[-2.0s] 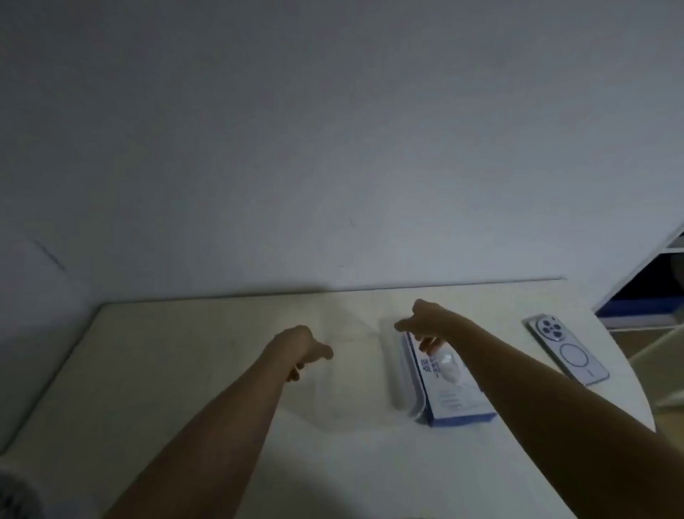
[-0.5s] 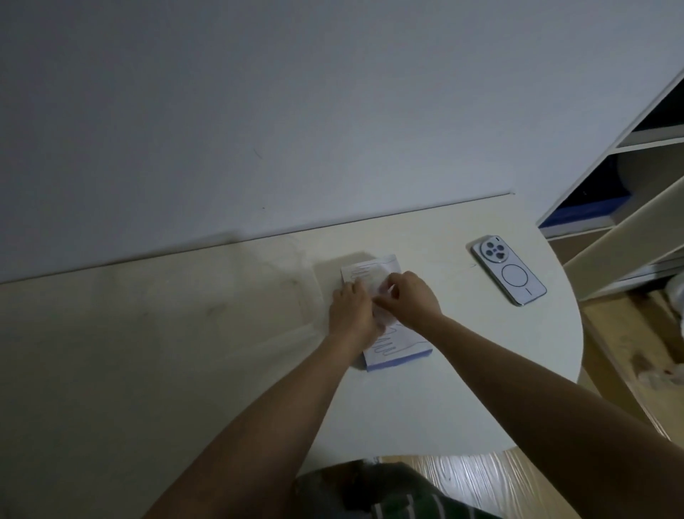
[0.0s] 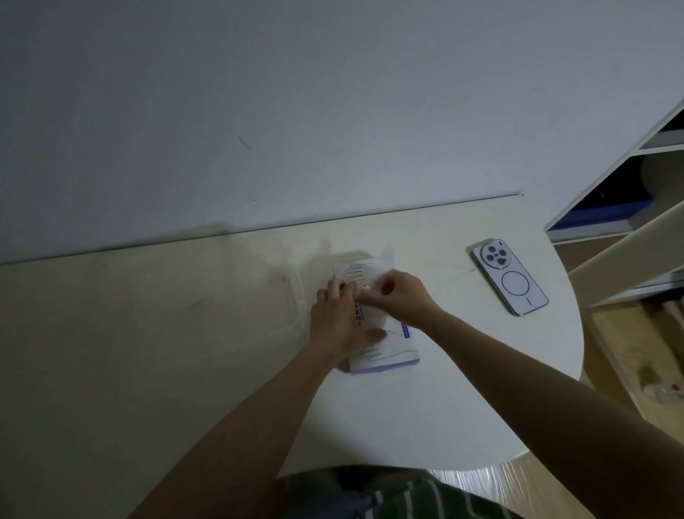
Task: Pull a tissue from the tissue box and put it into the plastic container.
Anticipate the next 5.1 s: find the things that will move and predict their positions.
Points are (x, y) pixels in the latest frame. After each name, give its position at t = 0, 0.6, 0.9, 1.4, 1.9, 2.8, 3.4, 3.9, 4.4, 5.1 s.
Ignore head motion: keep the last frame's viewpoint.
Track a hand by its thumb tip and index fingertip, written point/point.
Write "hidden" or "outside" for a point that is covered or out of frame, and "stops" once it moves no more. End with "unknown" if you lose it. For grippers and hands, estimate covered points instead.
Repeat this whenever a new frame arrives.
thin translucent plastic glove: (374, 293) (378, 292) (392, 274) (380, 259) (222, 265) (227, 300) (240, 305) (236, 307) (226, 302) (226, 302)
left hand: (384, 329)/(354, 287) (385, 333)/(354, 288) (384, 335)/(353, 288) (324, 231)/(360, 256) (195, 266)/(198, 269) (205, 309)/(207, 278) (245, 345)/(223, 288) (223, 349)/(197, 295) (332, 278)/(328, 269) (377, 331)/(351, 298)
right hand: (359, 292)/(377, 298) (369, 268)/(375, 279) (400, 233)/(402, 247) (384, 235)/(376, 232) (250, 253)/(252, 237) (254, 329)/(257, 288) (256, 317)/(254, 287) (258, 325)/(258, 281) (353, 275)/(357, 277) (371, 312)/(379, 308)

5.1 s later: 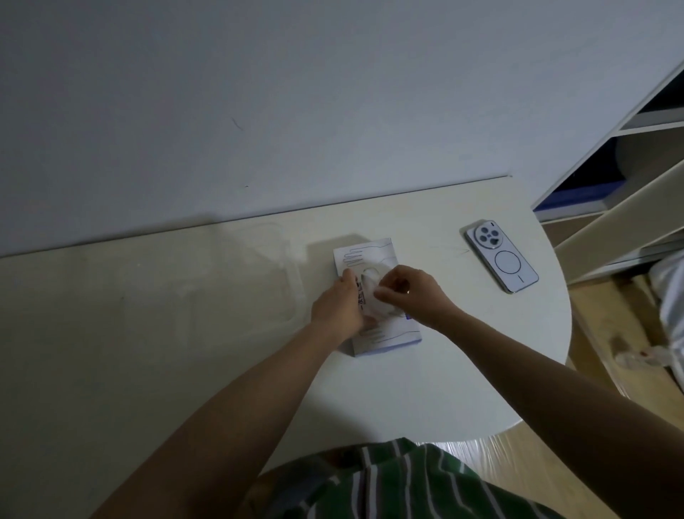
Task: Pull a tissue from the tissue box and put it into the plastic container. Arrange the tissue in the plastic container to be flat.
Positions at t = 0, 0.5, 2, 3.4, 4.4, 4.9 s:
thin translucent plastic glove: (375, 290) (371, 283) (289, 270) (230, 279) (228, 299) (238, 300)
left hand: (380, 314)/(352, 283) (374, 320)/(354, 284) (261, 255)/(265, 259) (194, 273)/(211, 278) (200, 302)/(184, 294) (230, 327)/(212, 298)
right hand: (374, 296)/(381, 292) (381, 269)/(382, 269) (305, 240)/(283, 242) (236, 234)/(231, 230) (235, 299)/(220, 299) (252, 322)/(240, 275)

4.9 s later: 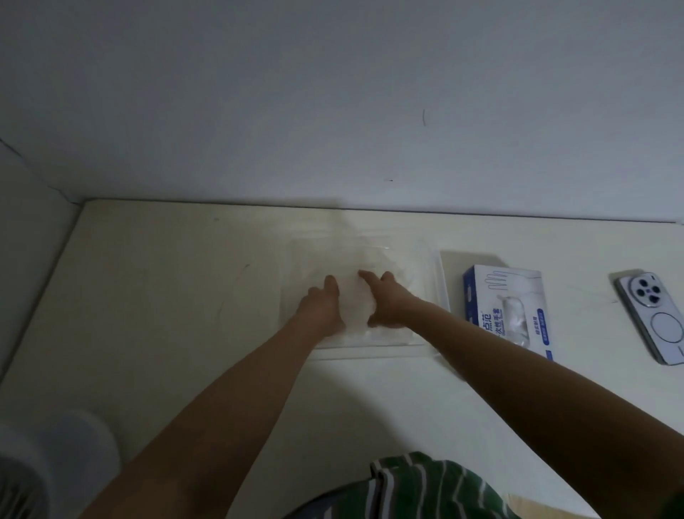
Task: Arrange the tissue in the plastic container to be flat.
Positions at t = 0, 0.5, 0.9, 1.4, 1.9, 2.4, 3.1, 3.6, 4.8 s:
thin translucent plastic glove: (515, 320) (515, 320) (515, 320) (515, 320) (511, 311) (505, 317) (511, 320) (523, 316) (528, 302)
left hand: (348, 322)/(331, 287) (346, 340)/(328, 272) (347, 340)/(330, 269) (345, 303)/(326, 276) (519, 323)/(511, 294) (511, 347)/(490, 307) (508, 347)/(498, 285) (508, 347)/(495, 283) (544, 347)/(527, 269)
right hand: (369, 323)/(361, 270) (376, 306)/(376, 282) (373, 338)/(374, 266) (368, 288)/(365, 259) (506, 330)/(525, 324) (523, 315)/(522, 318) (534, 314)/(541, 321) (563, 307)/(557, 313) (567, 295)/(544, 297)

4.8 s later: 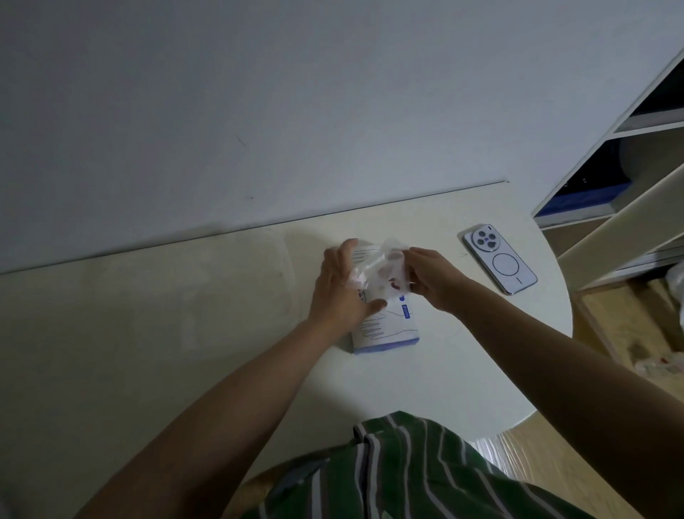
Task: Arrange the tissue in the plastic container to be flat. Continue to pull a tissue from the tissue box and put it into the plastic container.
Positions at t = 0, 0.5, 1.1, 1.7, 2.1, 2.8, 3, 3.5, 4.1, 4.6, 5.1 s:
thin translucent plastic glove: (379, 270) (350, 271) (258, 296) (222, 298) (228, 289) (237, 298) (235, 302) (228, 302) (234, 305) stops
left hand: (386, 301)/(356, 240) (314, 230)/(321, 252) (211, 255)/(232, 277) (187, 290)/(192, 296) (197, 310)/(184, 298) (231, 343)/(214, 293) (229, 347)/(202, 292) (224, 343)/(194, 289) (225, 345)/(199, 301) (256, 249)/(258, 255) (378, 318)/(358, 285)
right hand: (394, 253)/(385, 261) (375, 290)/(376, 300) (262, 265)/(272, 263) (226, 257)/(233, 257) (232, 301)/(223, 290) (239, 318)/(232, 287) (264, 311)/(267, 276) (243, 298)/(242, 287) (261, 321)/(266, 298) (321, 241)/(317, 241) (390, 267)/(387, 274)

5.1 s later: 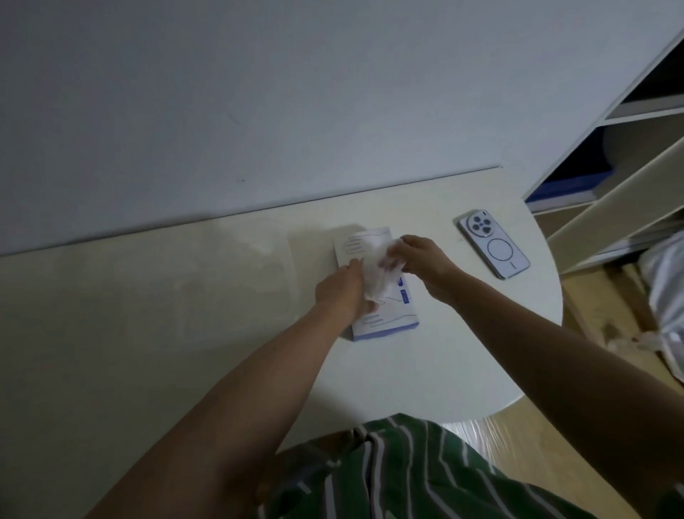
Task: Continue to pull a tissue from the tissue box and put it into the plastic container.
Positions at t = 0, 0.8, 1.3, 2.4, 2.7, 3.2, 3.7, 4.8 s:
thin translucent plastic glove: (379, 270) (350, 243) (261, 245) (239, 263) (242, 286) (232, 286) (235, 291) (236, 285)
left hand: (378, 305)/(357, 271) (339, 254)/(336, 251) (235, 248)/(236, 256) (177, 265)/(177, 269) (186, 277)/(186, 269) (205, 287)/(210, 267) (232, 337)/(210, 280) (360, 256)/(358, 248)
right hand: (391, 253)/(388, 260) (352, 238)/(354, 224) (273, 231)/(273, 237) (278, 193)/(288, 183) (213, 281)/(205, 276) (247, 315)/(234, 278) (245, 304)/(256, 280) (377, 272)/(373, 268)

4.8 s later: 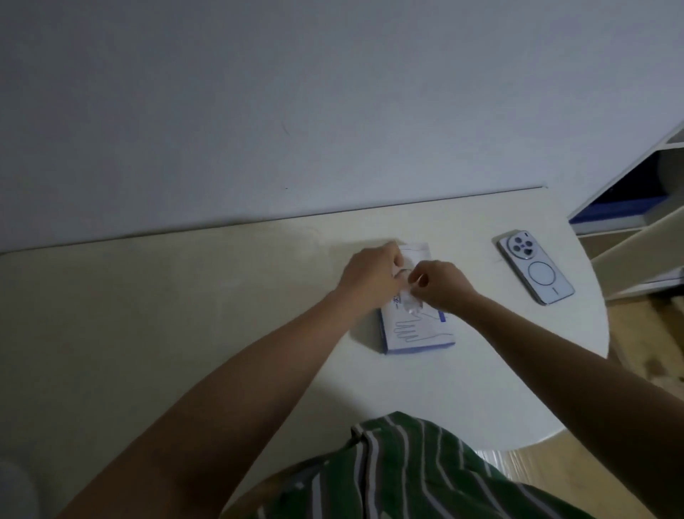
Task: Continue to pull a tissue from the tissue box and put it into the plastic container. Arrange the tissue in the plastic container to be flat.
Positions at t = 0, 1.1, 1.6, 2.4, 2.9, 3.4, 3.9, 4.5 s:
thin translucent plastic glove: (410, 291) (419, 286) (416, 293) (429, 272) (421, 280) (332, 244) (273, 294) (278, 295)
left hand: (400, 272)/(398, 263) (412, 311)/(390, 285) (405, 302)/(384, 283) (411, 309)/(394, 291) (404, 275)/(431, 233) (318, 255)/(321, 261) (237, 296)/(242, 300) (263, 314)/(254, 285)
right hand: (415, 288)/(410, 284) (430, 274)/(430, 270) (410, 272)/(419, 290) (459, 252)/(441, 263) (435, 252)/(437, 259) (369, 207)/(339, 223) (260, 297)/(253, 286) (277, 320)/(273, 296)

